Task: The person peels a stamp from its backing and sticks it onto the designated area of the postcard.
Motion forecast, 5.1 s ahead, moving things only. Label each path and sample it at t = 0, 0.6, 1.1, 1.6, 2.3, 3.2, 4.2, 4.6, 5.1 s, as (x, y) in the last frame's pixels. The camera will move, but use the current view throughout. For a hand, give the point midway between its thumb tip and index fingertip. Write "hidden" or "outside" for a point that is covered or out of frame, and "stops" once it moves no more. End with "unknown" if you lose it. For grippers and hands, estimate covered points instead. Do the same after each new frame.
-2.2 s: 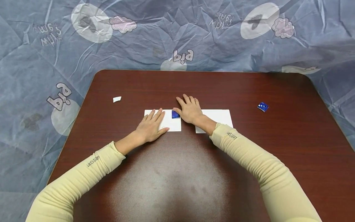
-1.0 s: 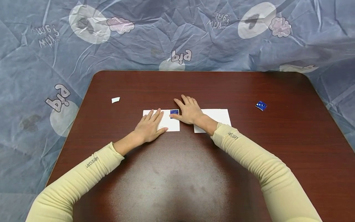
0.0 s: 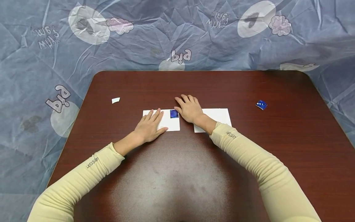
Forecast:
blue patterned stamp with white back: (261, 105) (261, 105) (261, 105) (261, 105) (263, 105) (268, 93) (200, 103) (192, 108) (187, 101)
left hand: (169, 120) (169, 120) (171, 114) (177, 95) (194, 101) (185, 94) (197, 98) (193, 105) (188, 98)
right hand: (179, 103) (179, 108) (188, 98) (237, 81) (271, 101) (276, 89) (204, 97) (196, 101) (191, 102)

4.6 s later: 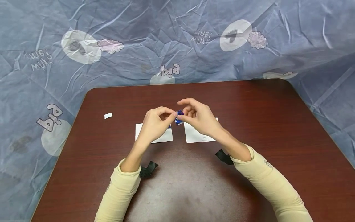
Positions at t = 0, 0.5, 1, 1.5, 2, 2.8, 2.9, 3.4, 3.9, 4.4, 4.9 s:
blue patterned stamp with white back: (179, 118) (174, 112) (175, 115) (175, 112) (177, 112) (180, 111) stops
left hand: (180, 114) (175, 108) (176, 110) (176, 108) (181, 108) (183, 110) (183, 110) (184, 109) (184, 110) (185, 113) (185, 116)

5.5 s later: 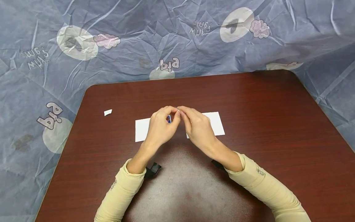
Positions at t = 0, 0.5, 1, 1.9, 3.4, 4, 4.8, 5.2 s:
left hand: (182, 114) (181, 116) (180, 116) (180, 117) (180, 117) (178, 117) (174, 117) (171, 117)

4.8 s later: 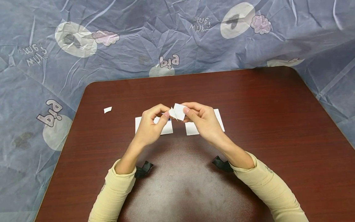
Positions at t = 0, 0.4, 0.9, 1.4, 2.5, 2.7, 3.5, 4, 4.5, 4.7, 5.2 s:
small white backing paper: (173, 113) (172, 113) (168, 114) (148, 105) (111, 113) stops
left hand: (174, 114) (171, 114) (167, 116) (150, 110) (112, 116) (110, 113) (159, 110) (180, 121) (184, 117) stops
right hand: (185, 108) (187, 107) (189, 107) (191, 107) (189, 109) (189, 109) (190, 108) (185, 110) (188, 112) (188, 112) (185, 117)

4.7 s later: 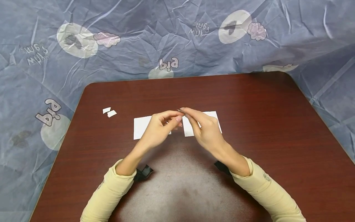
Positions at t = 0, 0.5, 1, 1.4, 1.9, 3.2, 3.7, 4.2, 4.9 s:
blue patterned stamp with white back: (181, 112) (181, 113) (184, 115) (185, 117) (188, 116) (211, 105) (213, 112) (213, 115) (212, 116)
left hand: (186, 117) (184, 118) (185, 119) (185, 121) (187, 116) (199, 136) (199, 142) unknown
right hand: (188, 112) (185, 117) (189, 113) (189, 116) (192, 113) (217, 104) (219, 111) stops

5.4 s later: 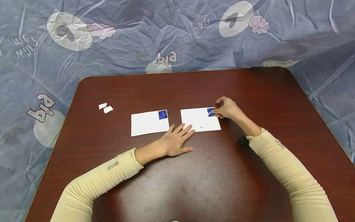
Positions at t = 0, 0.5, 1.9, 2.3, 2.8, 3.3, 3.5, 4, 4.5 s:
right hand: (218, 108) (218, 107) (219, 99) (218, 102) (219, 105) (221, 102) (219, 101) (219, 98) (219, 98)

